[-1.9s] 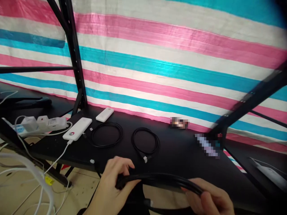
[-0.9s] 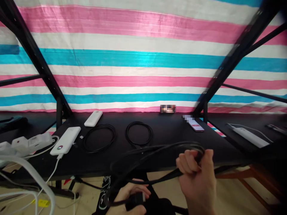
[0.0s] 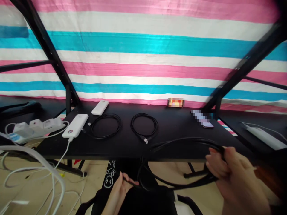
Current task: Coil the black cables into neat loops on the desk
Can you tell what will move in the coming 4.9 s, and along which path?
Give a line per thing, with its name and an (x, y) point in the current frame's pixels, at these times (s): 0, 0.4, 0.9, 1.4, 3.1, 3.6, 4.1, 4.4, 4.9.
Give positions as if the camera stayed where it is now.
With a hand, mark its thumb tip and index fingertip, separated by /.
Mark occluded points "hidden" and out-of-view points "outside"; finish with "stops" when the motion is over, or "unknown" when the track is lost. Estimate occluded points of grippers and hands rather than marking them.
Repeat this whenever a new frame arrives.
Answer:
black cable with connectors: (179, 164) (178, 177) (172, 178) (190, 182) hidden hidden (177, 152) (160, 152) (157, 158)
right hand: (225, 146)/(226, 172) (191, 151)/(186, 160) (191, 163)/(185, 161) (213, 166)/(205, 170) unknown

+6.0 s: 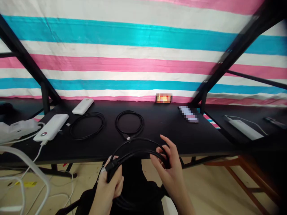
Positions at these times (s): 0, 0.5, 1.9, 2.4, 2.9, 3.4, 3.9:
black cable with connectors: (139, 167) (146, 176) (133, 159) (130, 127) (129, 121) (130, 124) (130, 124)
left hand: (122, 164)/(115, 160) (135, 166)/(130, 158) (115, 158)/(111, 161) (121, 124)/(119, 126) (119, 121)/(116, 118) (114, 119)/(108, 116) (99, 128)/(100, 129)
right hand: (152, 153)/(158, 138) (161, 162)/(161, 149) (146, 153)/(143, 153) (144, 117)/(143, 120) (142, 117)/(139, 111) (143, 114)/(144, 112) (145, 112)/(145, 113)

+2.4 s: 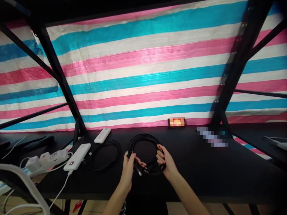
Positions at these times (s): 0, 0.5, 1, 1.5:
black cable with connectors: (145, 155) (144, 149) (146, 153) (146, 153)
left hand: (137, 152)/(135, 154) (134, 150)/(131, 146) (129, 147)/(123, 144) (116, 157)/(116, 158)
right hand: (158, 144)/(157, 147) (156, 144)/(153, 137) (157, 141)/(158, 138) (159, 139)/(160, 140)

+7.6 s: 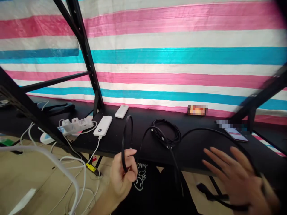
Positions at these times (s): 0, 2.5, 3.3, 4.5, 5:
black cable with connectors: (155, 143) (167, 157) (172, 163) (180, 167) (170, 158)
right hand: (241, 170)/(219, 147) (195, 156)/(186, 164) (199, 154)/(194, 149) (244, 178)/(229, 188) (220, 158)/(211, 173)

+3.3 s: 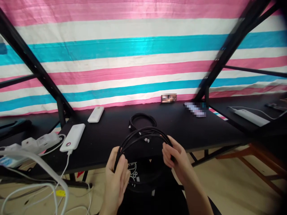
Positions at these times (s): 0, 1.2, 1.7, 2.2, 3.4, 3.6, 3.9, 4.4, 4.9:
black cable with connectors: (144, 158) (152, 159) (142, 154) (150, 165) (147, 170) (142, 157) (140, 136) (145, 125) (143, 124)
left hand: (125, 154)/(123, 150) (134, 155)/(128, 147) (128, 158)/(129, 165) unknown
right hand: (163, 143)/(161, 139) (192, 159)/(184, 170) (177, 143)/(173, 159) (163, 150)/(156, 142) (141, 166)/(141, 163) (150, 144)/(151, 145) (149, 135)/(149, 134) (154, 122)/(154, 119) (154, 121)/(153, 120)

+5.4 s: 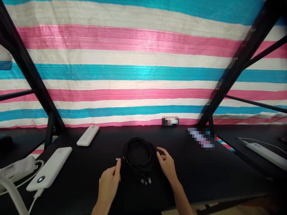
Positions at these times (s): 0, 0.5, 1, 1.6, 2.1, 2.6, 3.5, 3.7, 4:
left hand: (120, 161)/(118, 182) (111, 167)/(109, 184) (110, 166)/(110, 184) (108, 166)/(109, 167) (132, 157)/(125, 147) (136, 160)/(130, 147) (117, 168)/(113, 158) stops
right hand: (158, 152)/(157, 149) (164, 162)/(160, 161) (164, 162)/(160, 161) (164, 162)/(160, 160) (157, 163)/(156, 151) (154, 165)/(152, 155) (162, 163)/(158, 156) stops

